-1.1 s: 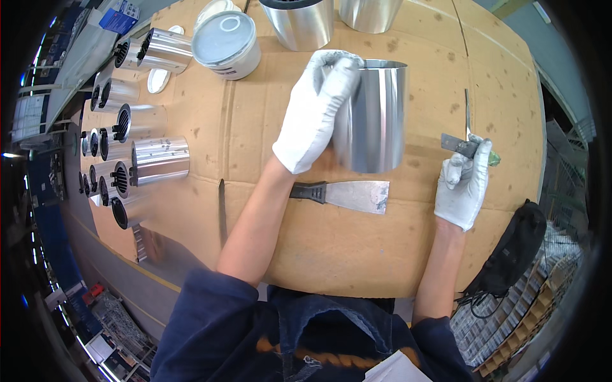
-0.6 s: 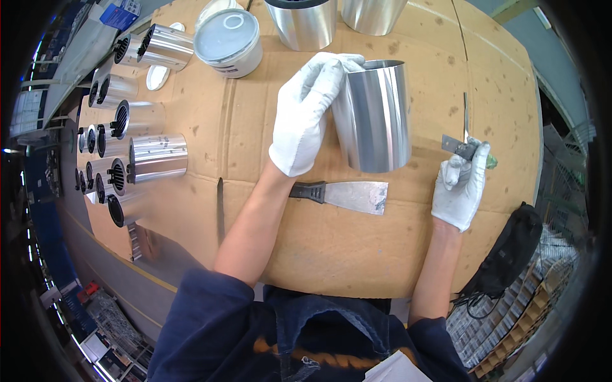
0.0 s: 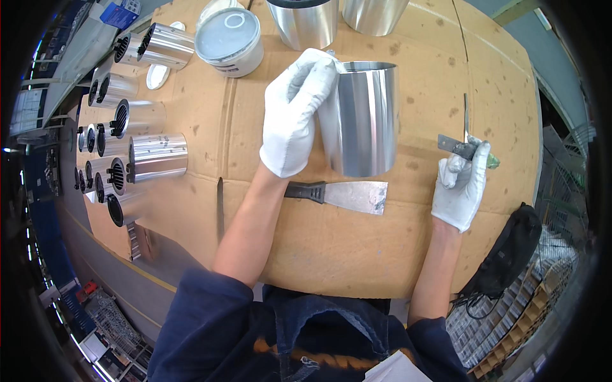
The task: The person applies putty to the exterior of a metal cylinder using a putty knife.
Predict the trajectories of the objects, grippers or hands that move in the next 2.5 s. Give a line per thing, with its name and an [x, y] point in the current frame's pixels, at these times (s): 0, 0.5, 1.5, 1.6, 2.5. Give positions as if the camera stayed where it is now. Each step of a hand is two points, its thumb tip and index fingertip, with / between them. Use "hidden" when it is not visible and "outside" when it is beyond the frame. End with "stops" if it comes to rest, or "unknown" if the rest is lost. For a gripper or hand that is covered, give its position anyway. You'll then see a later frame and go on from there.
narrow putty knife with green handle: [469, 151] [452, 127] [466, 169] [465, 168] [440, 210]
left hand: [324, 69]/[340, 77] [319, 67]/[341, 75] [352, 71]/[356, 69] [354, 71]/[356, 71] [325, 68]/[345, 64]
right hand: [487, 150]/[467, 140] [476, 118]/[452, 108] [491, 178]/[471, 157] [484, 180]/[470, 160] [464, 206]/[448, 192]

